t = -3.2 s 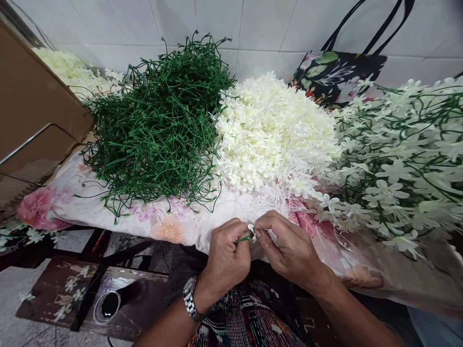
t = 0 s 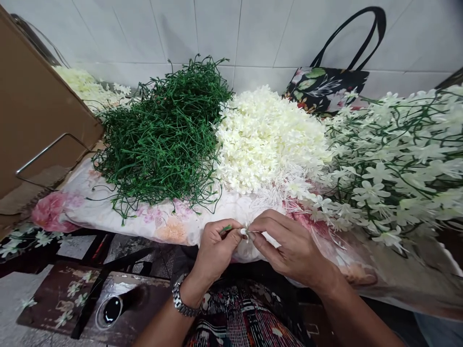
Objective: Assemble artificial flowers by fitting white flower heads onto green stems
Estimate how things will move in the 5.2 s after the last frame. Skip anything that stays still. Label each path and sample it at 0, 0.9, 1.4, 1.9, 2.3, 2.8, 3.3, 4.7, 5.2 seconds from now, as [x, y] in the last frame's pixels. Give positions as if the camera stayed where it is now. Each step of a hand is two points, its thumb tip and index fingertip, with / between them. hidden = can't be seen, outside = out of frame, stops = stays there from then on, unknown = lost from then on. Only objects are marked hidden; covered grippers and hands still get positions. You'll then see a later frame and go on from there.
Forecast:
green plastic stem: [229, 228] [223, 226] [243, 233] [244, 233] [245, 228] [235, 221] [248, 204] [243, 201] [258, 212]
white flower head: [245, 232] [242, 241] [247, 274] [252, 280] hidden hidden hidden hidden hidden
white flower head: hidden hidden hidden hidden hidden hidden hidden [255, 181] [259, 192]
left hand: [243, 229]/[244, 241] [228, 212]/[235, 211] [244, 234]/[254, 218] [245, 237]/[254, 225] [242, 218]/[250, 226] [235, 197]/[241, 197] [245, 176]/[254, 171] [253, 176]/[252, 177] [262, 188]/[253, 189]
right hand: [255, 232]/[248, 236] [263, 238]/[257, 244] [255, 230]/[247, 232] [257, 237]/[249, 243] [266, 210]/[256, 212] [256, 199]/[253, 205] [271, 189]/[264, 194] [274, 189]/[266, 194] [281, 192]/[272, 198]

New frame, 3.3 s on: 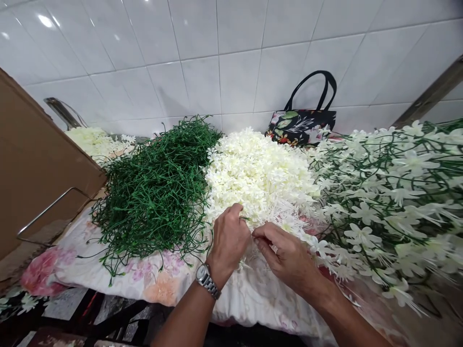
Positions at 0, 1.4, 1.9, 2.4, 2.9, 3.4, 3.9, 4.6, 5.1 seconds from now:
green plastic stem: [242, 253] [234, 252] [243, 274] [236, 262] [231, 261] [232, 266] [236, 270] [233, 278] [230, 278]
white flower head: hidden [244, 228] [244, 249] [245, 259] [243, 255] [241, 259] [244, 259] [237, 266] [234, 264]
left hand: [236, 220]/[245, 214] [241, 224]/[242, 223] [245, 247]/[239, 243] [240, 258]/[245, 256] [240, 258]/[239, 258] [237, 263]/[243, 266] [237, 266]/[238, 261] [235, 264]/[232, 271] [234, 260]/[231, 270]
right hand: [262, 238]/[255, 243] [263, 239]/[256, 245] [264, 251]/[255, 259] [259, 260]/[248, 270] [254, 264]/[247, 255] [249, 261]/[242, 261] [255, 260]/[253, 267] [247, 263]/[242, 273] [240, 261]/[238, 272]

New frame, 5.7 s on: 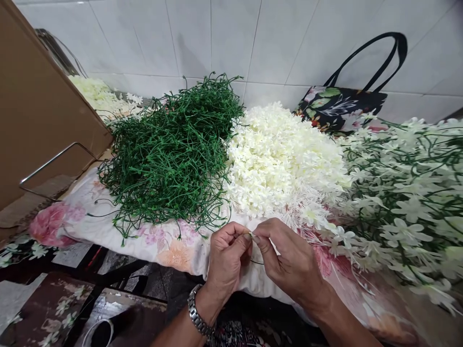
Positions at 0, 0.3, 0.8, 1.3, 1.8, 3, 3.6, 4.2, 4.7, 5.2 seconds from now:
green plastic stem: [250, 251] [250, 253] [253, 255] [256, 252] [258, 253] [251, 289] [245, 274] [249, 279] [252, 277] [252, 274]
white flower head: [252, 235] [257, 236] [259, 245] [260, 242] [260, 245] [239, 237] [235, 228] [241, 241] [251, 247] [258, 258]
left hand: [255, 233]/[248, 243] [256, 234]/[249, 243] [257, 241]/[253, 248] [257, 242]/[257, 251] [257, 244]/[256, 251] [241, 246]/[238, 253] [238, 239]/[229, 239] [244, 244]/[233, 246] [253, 247]/[242, 254] [254, 253]/[251, 263]
right hand: [261, 235]/[255, 245] [260, 242]/[257, 234] [272, 242]/[264, 248] [270, 241]/[265, 251] [270, 242]/[264, 251] [281, 245]/[275, 250] unknown

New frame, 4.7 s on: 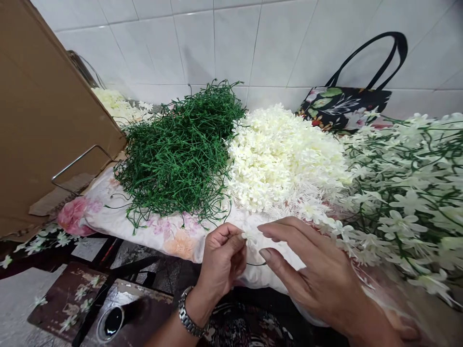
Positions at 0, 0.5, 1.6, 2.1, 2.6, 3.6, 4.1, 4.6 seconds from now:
green plastic stem: [247, 260] [247, 259] [251, 250] [251, 249] [247, 255] outside hidden hidden
white flower head: hidden hidden hidden hidden [266, 285] outside hidden hidden
white flower head: [247, 234] [253, 245] [254, 244] [255, 245] [252, 249] hidden hidden hidden
left hand: [248, 234]/[239, 242] [249, 240]/[247, 250] [246, 244]/[249, 257] [247, 244]/[249, 257] [251, 251]/[245, 258] unknown
right hand: [270, 249]/[258, 237] [264, 243]/[258, 248] [262, 240]/[257, 251] [262, 241]/[257, 252] [261, 250]/[255, 256] unknown

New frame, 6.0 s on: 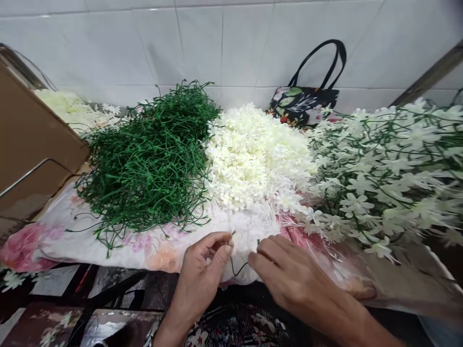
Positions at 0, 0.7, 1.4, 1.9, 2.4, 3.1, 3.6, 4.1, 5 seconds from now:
green plastic stem: [237, 272] [236, 265] [252, 260] [252, 250] [248, 265] [242, 217] [248, 248] [254, 250] [246, 268]
white flower head: hidden hidden hidden hidden hidden hidden [252, 218] [258, 235] [247, 243]
left hand: [225, 246]/[229, 241] [238, 244]/[236, 246] [251, 227]/[267, 224] [250, 226]/[260, 232] [271, 230]/[258, 237] [237, 196]/[245, 200] [245, 220]/[249, 228] [241, 245]/[262, 241] [248, 241]/[243, 241]
right hand: [261, 258]/[255, 272] [255, 269]/[250, 275] [280, 233]/[276, 242] [279, 232]/[276, 242] [263, 231]/[260, 237] [275, 215]/[269, 216] [267, 216]/[260, 222] [265, 231]/[262, 237] [256, 243]/[252, 247]

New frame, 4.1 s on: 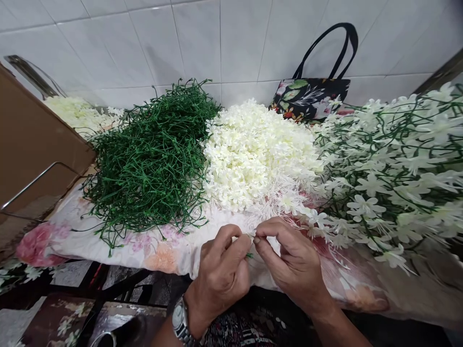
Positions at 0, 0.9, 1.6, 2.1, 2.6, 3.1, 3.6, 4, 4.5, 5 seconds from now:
green plastic stem: [247, 255] [239, 274] [244, 277] [239, 274] [236, 270] [233, 271] [233, 268] [236, 252] [240, 250] [241, 252]
white flower head: [252, 239] [241, 247] [251, 249] [245, 249] [239, 248] [237, 245] [238, 248] [239, 247] [242, 247] [243, 247]
left hand: [235, 250]/[256, 246] [242, 245]/[238, 245] [235, 244]/[246, 252] [238, 243]/[244, 260] [234, 240]/[232, 263] [232, 239]/[233, 259] [231, 244]/[238, 259] [231, 245]/[238, 263] [232, 251]/[237, 267] [234, 250]/[241, 264]
right hand: [260, 236]/[256, 242] [251, 247]/[246, 252] [260, 243]/[258, 251] [253, 245]/[249, 253] [247, 242]/[242, 251] [243, 241]/[238, 246] [244, 245]/[240, 250] [245, 245]/[242, 253] [248, 243]/[246, 254] [248, 244]/[247, 252]

